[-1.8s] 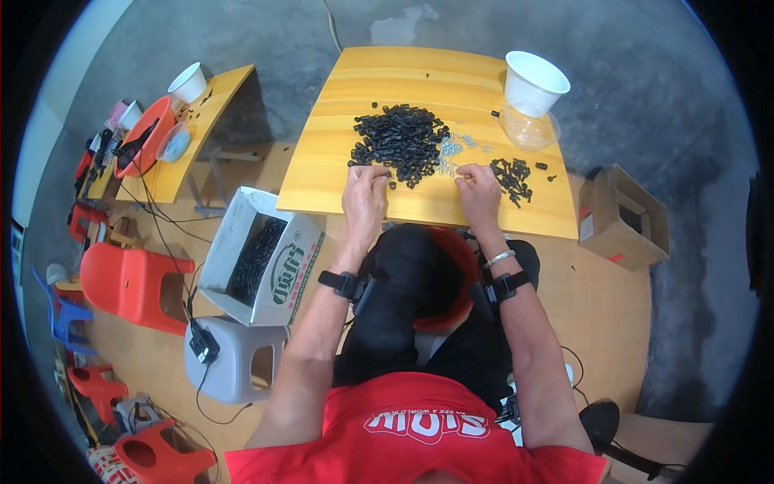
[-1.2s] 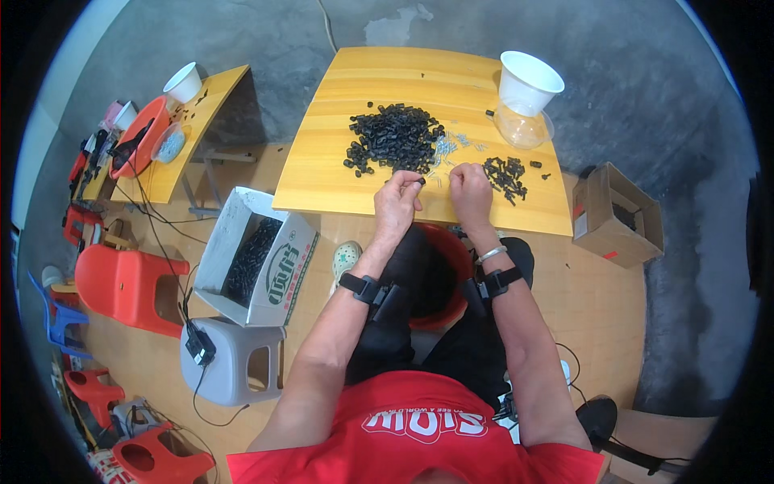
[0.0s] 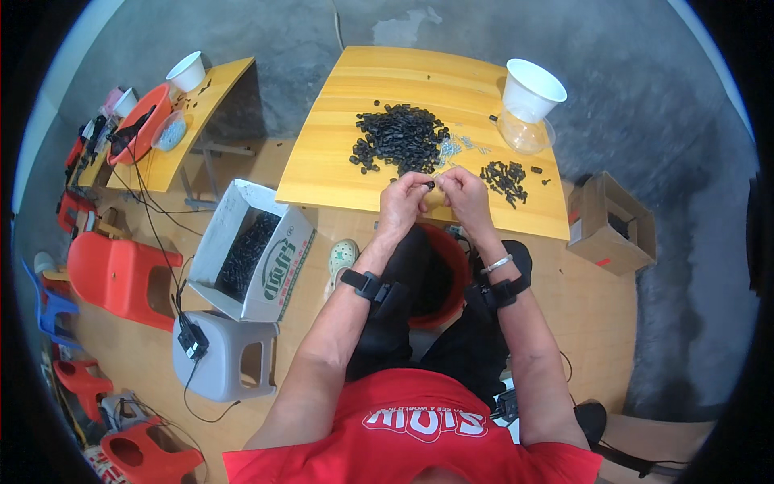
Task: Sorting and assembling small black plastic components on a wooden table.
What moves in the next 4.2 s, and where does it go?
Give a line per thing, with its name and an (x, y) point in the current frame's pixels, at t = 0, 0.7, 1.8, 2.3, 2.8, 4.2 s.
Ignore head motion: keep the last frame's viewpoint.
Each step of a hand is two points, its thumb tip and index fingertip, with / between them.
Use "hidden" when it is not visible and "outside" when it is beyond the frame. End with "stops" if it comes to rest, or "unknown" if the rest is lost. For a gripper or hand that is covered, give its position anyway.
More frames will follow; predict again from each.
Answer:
small black plastic housing: (429, 185) (381, 168) (436, 187) (438, 192) (437, 194) hidden
left hand: (426, 188)/(431, 184) (379, 171)/(380, 163) (430, 185)/(441, 183) (431, 186)/(440, 185) (432, 189)/(437, 189) (389, 174)/(390, 165)
right hand: (438, 180)/(440, 187) (400, 183)/(404, 182) (443, 191)/(445, 186) (446, 191)/(444, 189) (444, 192)/(445, 194) (451, 184)/(454, 183)

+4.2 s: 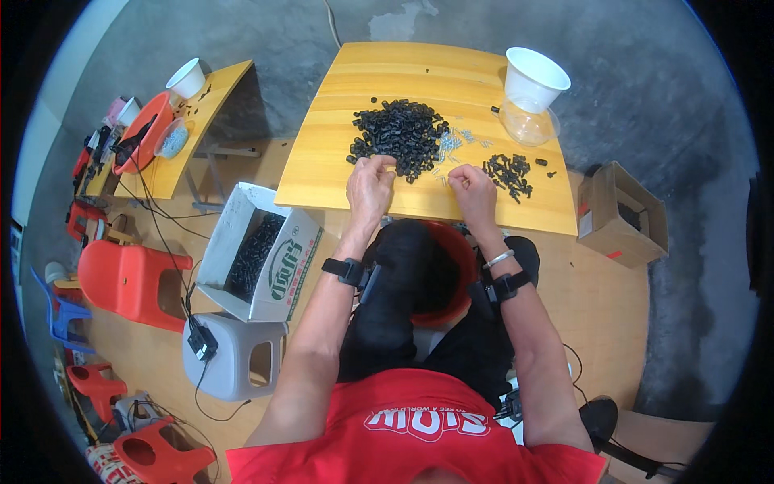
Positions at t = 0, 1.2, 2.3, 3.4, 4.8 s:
small black plastic housing: hidden (351, 162) (409, 184) (416, 180) (403, 174)
left hand: (388, 172)/(389, 163) (351, 165)/(344, 162) (403, 187)/(407, 180) (413, 184)/(416, 175) (397, 177)/(402, 170)
right hand: (453, 179)/(456, 179) (448, 181)/(451, 177) (441, 184)/(440, 184) (444, 171)/(443, 168) (467, 173)/(468, 171)

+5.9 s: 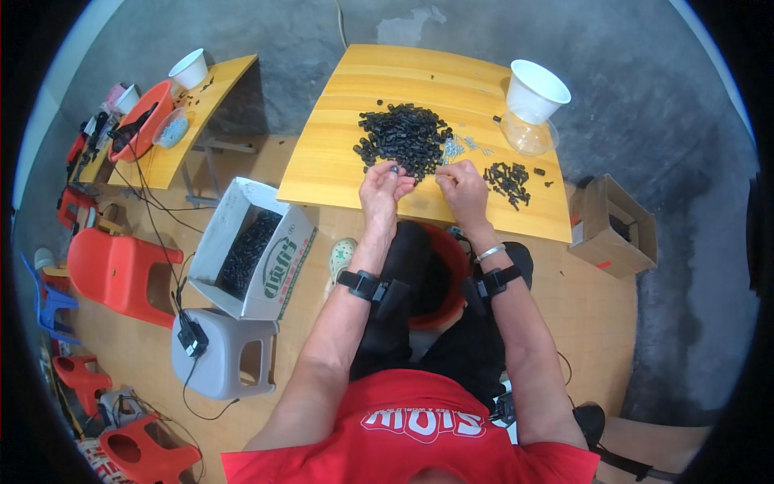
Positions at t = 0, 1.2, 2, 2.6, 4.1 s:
small black plastic housing: (394, 168) (422, 183) (426, 189) (423, 191) hidden
left hand: (395, 172)/(396, 164) (416, 184)/(422, 175) (419, 186)/(424, 183) (419, 188)/(422, 186) (373, 179)/(366, 172)
right hand: (443, 178)/(443, 173) (432, 184)/(431, 178) (437, 187)/(433, 183) (431, 187)/(431, 187) (473, 183)/(473, 182)

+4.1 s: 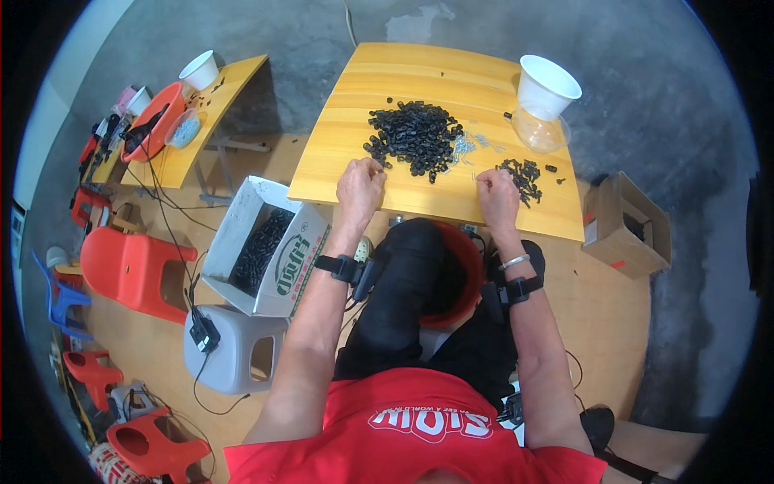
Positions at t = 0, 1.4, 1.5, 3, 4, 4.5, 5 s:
small black plastic housing: hidden hidden hidden (419, 182) (395, 165) (400, 166) (411, 172)
left hand: (383, 177)/(376, 170) (383, 182)/(381, 174) (386, 183)/(384, 174) (412, 179)/(414, 176) (389, 164)/(396, 164) (392, 166)/(398, 161) (401, 171)/(409, 166)
right hand: (483, 180)/(483, 179) (450, 176)/(452, 173) (453, 175)/(456, 172) (434, 187)/(436, 183) (445, 179)/(446, 176) (436, 180)/(437, 176) (436, 189)/(438, 187)

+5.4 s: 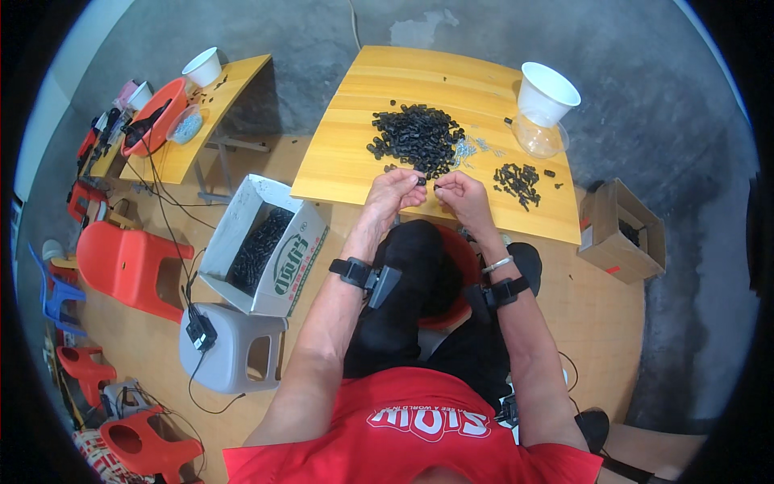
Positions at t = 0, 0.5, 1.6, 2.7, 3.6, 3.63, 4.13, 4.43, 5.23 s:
small black plastic housing: hidden hidden hidden hidden (406, 165) (412, 168) (430, 186) (427, 190) (388, 172)
left hand: (413, 177)/(421, 177) (420, 183)/(426, 185) (442, 213)/(443, 215) (410, 169)/(408, 157) (408, 170)/(403, 165) (413, 175)/(408, 170) (430, 193)/(428, 185) (430, 195)/(429, 188) (391, 175)/(391, 170)
right hand: (438, 191)/(439, 186) (432, 195)/(435, 189) (455, 187)/(458, 188) (460, 181)/(462, 182) (448, 179)/(455, 173) (449, 179)/(456, 174) (444, 186)/(443, 180) (437, 190)/(437, 185) (435, 185)/(435, 178)

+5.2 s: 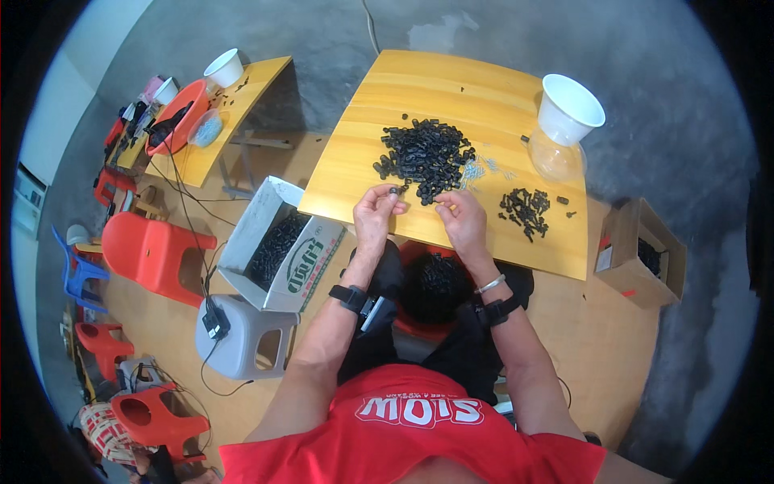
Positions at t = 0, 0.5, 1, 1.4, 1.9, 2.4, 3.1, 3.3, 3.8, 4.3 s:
small black plastic housing: (394, 190) (408, 196) (433, 204) (433, 211) stops
left hand: (396, 194)/(398, 188) (407, 201)/(410, 193) (428, 206)/(434, 200) (426, 207)/(434, 203) (426, 209)/(431, 205) (423, 209)/(429, 206) stops

